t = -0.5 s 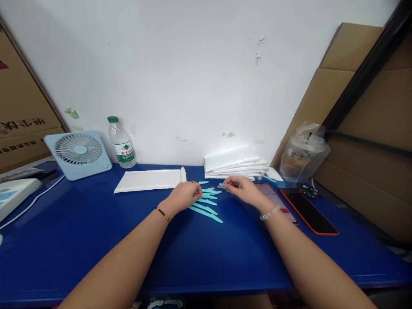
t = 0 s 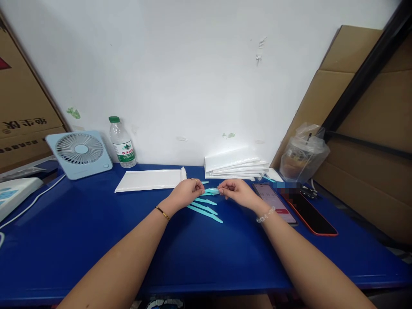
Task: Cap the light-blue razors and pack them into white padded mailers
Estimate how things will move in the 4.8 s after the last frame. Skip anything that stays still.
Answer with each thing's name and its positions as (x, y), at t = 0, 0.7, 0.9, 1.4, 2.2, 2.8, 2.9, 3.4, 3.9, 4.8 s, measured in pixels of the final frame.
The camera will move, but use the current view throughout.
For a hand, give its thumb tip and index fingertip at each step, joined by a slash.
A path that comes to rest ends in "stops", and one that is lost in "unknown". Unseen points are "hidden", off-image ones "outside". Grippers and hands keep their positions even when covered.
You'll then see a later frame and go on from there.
left hand: (205, 191)/(203, 192) (201, 200)/(200, 202) (204, 194)/(202, 197) (203, 194)/(200, 197) (207, 190)/(204, 191) (203, 207)/(201, 206) (203, 203)/(201, 204) (204, 189)/(201, 190) (204, 189)/(201, 189) (207, 215)/(205, 214)
right hand: (219, 191)/(218, 192) (231, 195)/(230, 194) (229, 198)/(227, 196) (222, 196)/(223, 197) (220, 193)/(218, 190) (225, 188)/(225, 190) (226, 188)/(227, 191) (225, 184)/(222, 187) (224, 184)/(222, 186) (227, 186)/(226, 188)

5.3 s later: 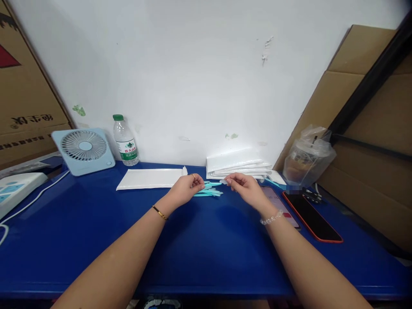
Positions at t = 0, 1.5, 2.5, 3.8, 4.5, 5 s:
white padded mailer: (152, 179) (152, 179) (150, 177) (183, 198) (194, 202) (195, 181)
bunch of light-blue razors: (209, 191) (221, 187) (238, 183) (235, 187) (241, 180) (230, 142)
left hand: (205, 186)/(202, 187) (217, 198)/(213, 195) (178, 193)/(169, 170) (205, 205)/(209, 186) (217, 204)/(219, 175) (212, 194)/(206, 156)
right hand: (228, 180)/(226, 182) (220, 193)/(218, 173) (230, 175)/(231, 175) (236, 171)/(235, 179) (236, 168)/(227, 178) (220, 140)/(220, 149)

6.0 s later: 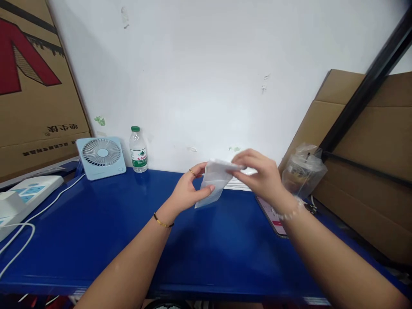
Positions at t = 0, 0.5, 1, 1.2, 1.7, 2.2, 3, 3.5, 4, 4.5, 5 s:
white padded mailer: (214, 182) (215, 234) (209, 221) (202, 178) (177, 175) (181, 175) stops
white padded mailer: hidden hidden hidden hidden hidden (236, 174) (187, 192) (198, 178) (159, 176) (184, 175) (159, 177)
bunch of light-blue razors: hidden hidden hidden hidden hidden hidden hidden (224, 211) (222, 205) (215, 215) (214, 214)
left hand: (214, 188)/(213, 166) (211, 273)/(213, 274) (190, 257)/(189, 238) (192, 260)/(191, 242) unknown
right hand: (233, 172)/(232, 171) (235, 266)/(230, 262) (223, 243)/(221, 247) (217, 178)/(212, 178) (199, 173)/(198, 172) (246, 167)/(243, 165) (226, 191)/(214, 198) (223, 192)/(219, 200) (237, 189)/(237, 202) (225, 196)/(227, 203) (226, 195)/(227, 203)

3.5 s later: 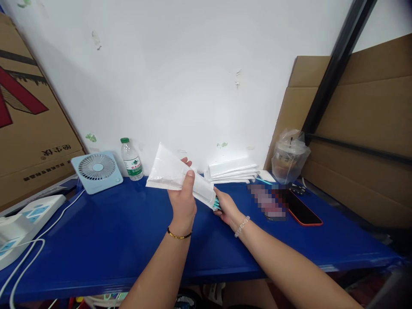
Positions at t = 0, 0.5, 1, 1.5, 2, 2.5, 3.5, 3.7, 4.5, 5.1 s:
white padded mailer: (180, 178) (146, 181) (168, 177) (149, 182) (136, 208) stops
bunch of light-blue razors: (216, 204) (215, 200) (210, 210) (209, 209) (207, 209) (210, 213) stops
left hand: (192, 172)/(184, 161) (153, 173)/(146, 166) (180, 173)/(175, 164) (147, 174)/(141, 168) (149, 194)/(127, 183) (203, 205)/(202, 206) (206, 202)/(204, 201) (204, 199)/(203, 199) (206, 204)/(204, 206) (203, 198)/(203, 195)
right hand: (213, 187)/(211, 195) (227, 182)/(229, 194) (217, 190)/(220, 197) (218, 190)/(221, 197) (218, 220)/(208, 194) (225, 195)/(222, 194) (222, 201)/(223, 200) (226, 198)/(228, 198) (221, 204)/(224, 204) (215, 207)/(218, 207)

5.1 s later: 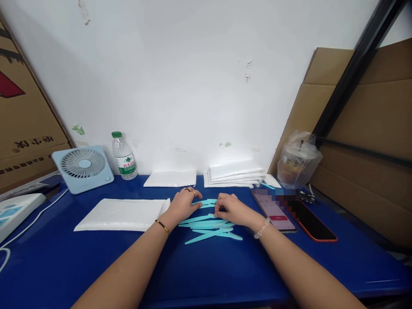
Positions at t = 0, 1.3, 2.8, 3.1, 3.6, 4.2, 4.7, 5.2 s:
light-blue razor: hidden (219, 235) (219, 235) (219, 235) (219, 235) (207, 208) (207, 198) (211, 200)
left hand: (202, 204)/(202, 200) (204, 212)/(203, 213) (201, 207)/(200, 206) (210, 218)/(207, 214) (203, 207)/(203, 204) (211, 210)/(208, 217) (204, 199)/(203, 206) (206, 201)/(205, 208)
right hand: (216, 215)/(219, 215) (228, 211)/(231, 212) (230, 207)/(233, 208) (226, 234)/(227, 229) (230, 215)/(233, 213) (229, 205)/(229, 207) (233, 190)/(230, 189) (227, 195)/(225, 198)

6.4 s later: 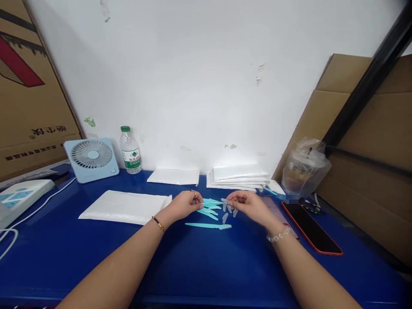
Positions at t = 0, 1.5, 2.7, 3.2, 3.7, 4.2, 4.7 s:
left hand: (204, 206)/(201, 206) (205, 211)/(205, 209) (199, 212)/(199, 214) (205, 215)/(204, 217) (197, 208)/(197, 208) (202, 205)/(199, 206) (204, 204)/(200, 204)
right hand: (229, 202)/(226, 202) (223, 213)/(222, 212) (225, 212)/(225, 213) (222, 216)/(221, 216) (229, 208)/(225, 208) (230, 200)/(226, 195) (230, 193)/(231, 197)

